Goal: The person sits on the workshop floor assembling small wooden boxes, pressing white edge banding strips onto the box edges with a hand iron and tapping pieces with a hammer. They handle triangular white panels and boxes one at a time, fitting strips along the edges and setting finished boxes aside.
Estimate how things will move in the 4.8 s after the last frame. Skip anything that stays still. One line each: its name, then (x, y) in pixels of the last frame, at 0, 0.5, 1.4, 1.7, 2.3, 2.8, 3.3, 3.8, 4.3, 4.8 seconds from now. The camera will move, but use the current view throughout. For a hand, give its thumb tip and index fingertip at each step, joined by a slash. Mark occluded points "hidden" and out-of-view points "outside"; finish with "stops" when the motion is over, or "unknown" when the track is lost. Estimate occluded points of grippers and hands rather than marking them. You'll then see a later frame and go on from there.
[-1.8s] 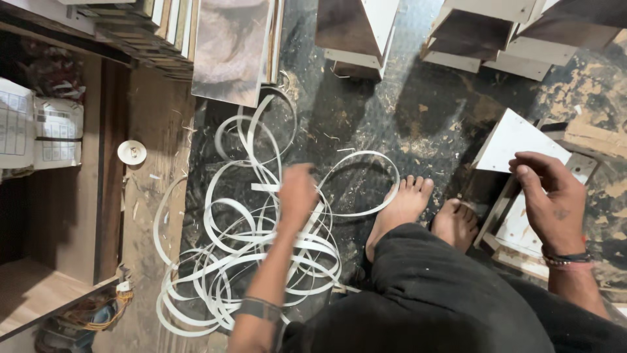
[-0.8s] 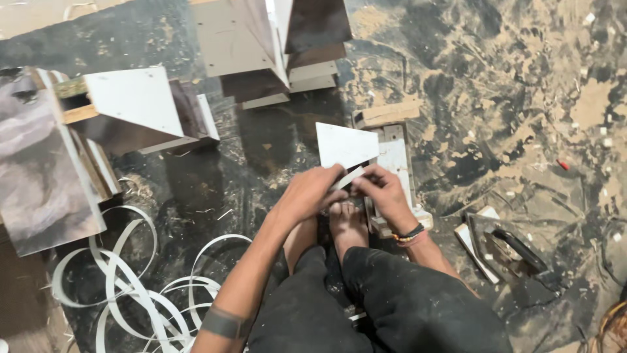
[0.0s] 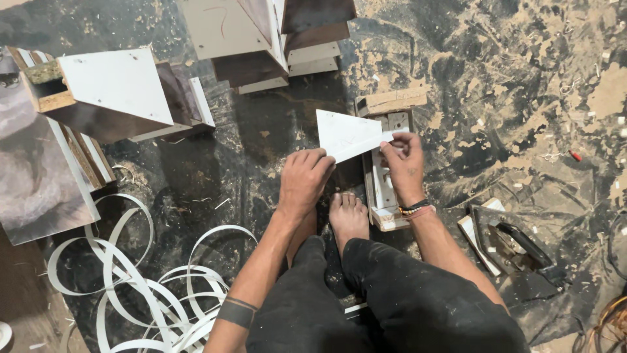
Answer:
small tapered white wooden box: (346, 134) (346, 138) (347, 151) (349, 156) (348, 156) (353, 159) (359, 155) (367, 154) (375, 154) (385, 153)
short white edge banding strip: (361, 147) (353, 156) (359, 167) (362, 172) (361, 175) (369, 178) (374, 172) (383, 170) (390, 172) (400, 168)
left hand: (333, 167)/(331, 159) (333, 172)/(332, 165) (331, 185)/(333, 179) (333, 191)/(334, 186) (330, 196)/(332, 192) (345, 197)/(345, 191) (353, 190)/(353, 182) (362, 191)/(363, 180) (370, 191)/(371, 178) (380, 187)/(384, 174)
right hand: (381, 140)/(390, 132) (366, 158)/(365, 148) (389, 168)/(383, 158) (390, 168)/(392, 162) (384, 159)/(386, 152) (384, 164)/(391, 155) (389, 161)/(392, 159) (396, 160)/(400, 158) (402, 161)/(403, 156) (416, 159)/(416, 155)

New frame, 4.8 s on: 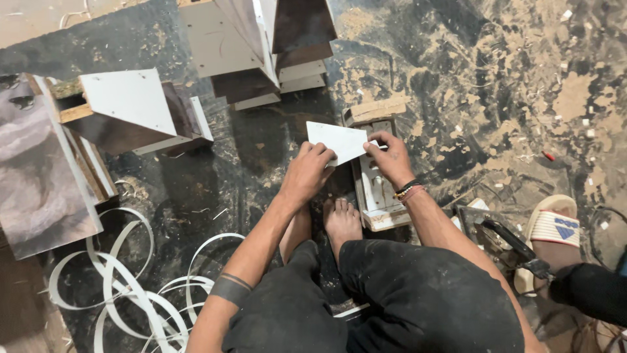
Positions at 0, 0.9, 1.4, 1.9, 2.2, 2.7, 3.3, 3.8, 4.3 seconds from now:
left hand: (331, 171)/(334, 158) (337, 169)/(339, 157) (339, 168)/(340, 156) (332, 173)/(337, 158) (329, 173)/(336, 158) (328, 172)/(334, 157) (330, 171)/(336, 156) (334, 168)/(336, 149) (317, 175)/(315, 163)

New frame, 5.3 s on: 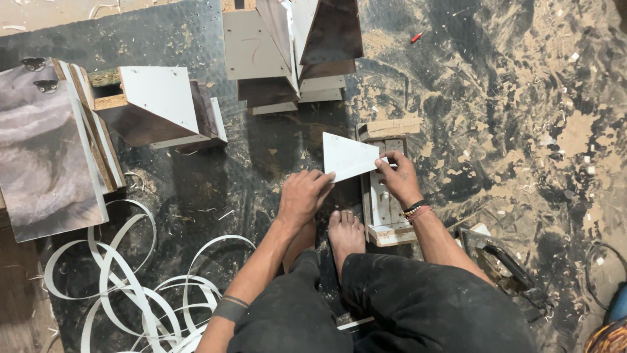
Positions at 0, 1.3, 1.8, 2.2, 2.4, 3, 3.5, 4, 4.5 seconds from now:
hammer with wooden handle and yellow band: hidden hidden hidden hidden hidden hidden (442, 229) (411, 165) (409, 184)
left hand: (331, 186)/(332, 176) (324, 188)/(326, 176) (341, 192)/(336, 165) (350, 234)/(369, 222) (356, 245)/(375, 231) (349, 240)/(359, 232) (272, 175)/(272, 168) (283, 130)/(283, 126) (268, 152)/(269, 146)
right hand: (377, 162)/(380, 159) (376, 162)/(376, 157) (440, 173)/(432, 169) (461, 273)/(457, 272) (457, 337)/(457, 335) (398, 312)/(404, 310) (338, 214)/(341, 200) (385, 156)/(388, 155) (389, 145)/(403, 129)

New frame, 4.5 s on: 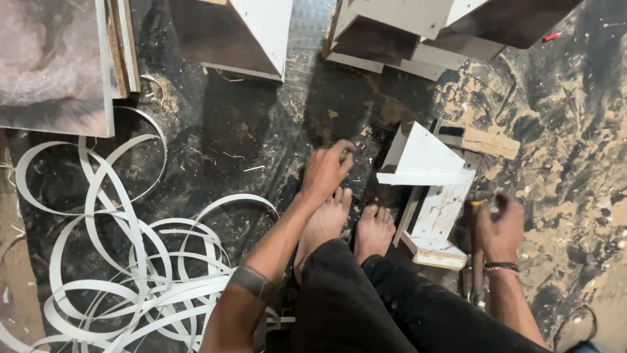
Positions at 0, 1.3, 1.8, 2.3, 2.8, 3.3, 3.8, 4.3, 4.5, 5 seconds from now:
small tapered white wooden box: (423, 155) (462, 209) (457, 218) stops
hammer with wooden handle and yellow band: (477, 240) hidden (518, 251) (556, 232) (460, 238) (402, 214) (405, 215) (392, 210) (408, 217) (397, 214)
left hand: (349, 156)/(351, 148) (392, 179)/(398, 170) (404, 176)/(408, 169) (403, 176)/(408, 170) (397, 180)/(401, 173) (385, 179)/(390, 170) (380, 175)/(383, 168) (377, 176)/(383, 170) stops
right hand: (481, 199)/(502, 188) (467, 244)/(512, 205) (537, 239)/(581, 222) (412, 206)/(417, 200) (455, 279)/(453, 253) (399, 250)/(402, 234) (398, 248)/(399, 235) (391, 249)/(395, 234) (400, 251)/(408, 237) (394, 251)/(402, 235)

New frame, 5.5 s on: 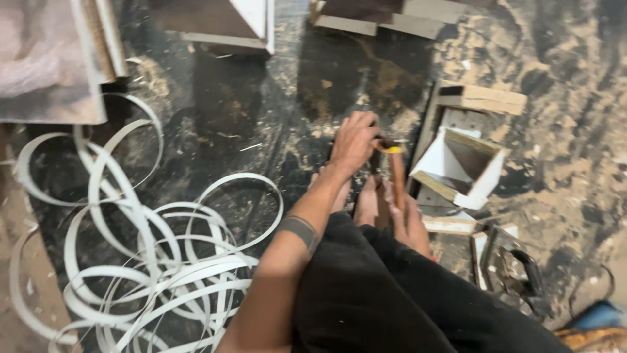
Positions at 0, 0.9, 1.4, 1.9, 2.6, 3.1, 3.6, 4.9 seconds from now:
hammer with wooden handle and yellow band: (397, 175) (374, 206) (371, 212) (369, 212) (356, 212) (356, 212) (356, 212) (322, 208)
left hand: (377, 142)/(384, 135) (382, 152)/(384, 145) (396, 190)/(395, 179) (386, 203)/(395, 185) (374, 215)/(389, 195) (371, 179)/(385, 167) (318, 196)/(330, 188) (317, 120)/(321, 110)
right hand: (395, 209)/(400, 195) (388, 241)/(394, 217) (394, 252)/(403, 230) (394, 259)/(405, 232) (453, 305)/(436, 290) outside outside (325, 243)/(337, 202)

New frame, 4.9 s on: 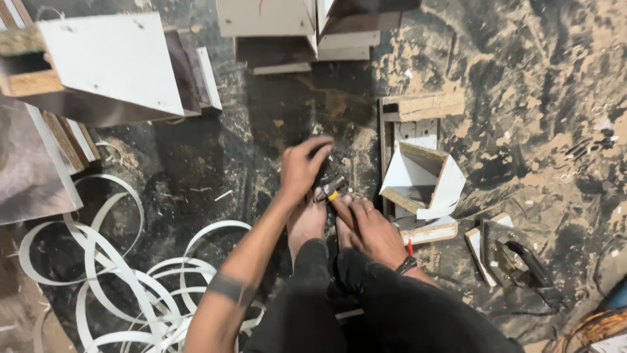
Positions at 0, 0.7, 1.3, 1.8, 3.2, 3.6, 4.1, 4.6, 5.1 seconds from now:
small tapered white wooden box: (423, 180) (423, 180) (423, 180) (423, 180) (423, 180) (423, 180) (423, 180) (433, 148) (397, 145)
short white edge banding strip: (441, 211) (441, 211) (441, 211) (441, 211) (441, 211) (441, 211) (441, 211) (462, 183) (408, 173)
hammer with wooden handle and yellow band: (345, 211) (367, 231) (386, 219) (384, 170) (367, 151) (371, 155) (372, 213) (401, 246) (418, 256)
left hand: (328, 147)/(329, 139) (337, 136)/(337, 128) (345, 129)/(345, 121) (345, 127)/(347, 117) (342, 128)/(346, 117) (341, 127)/(344, 116) (340, 127)/(341, 118) (459, 187)/(443, 171) (388, 171)/(388, 166)
right hand: (352, 234)/(354, 202) (372, 247)/(371, 220) (387, 227)/(391, 202) (383, 193)/(386, 172) (371, 182)/(377, 163) (370, 186)/(375, 166) (380, 238)/(385, 220) (409, 264)/(416, 249) (467, 191)/(480, 174)

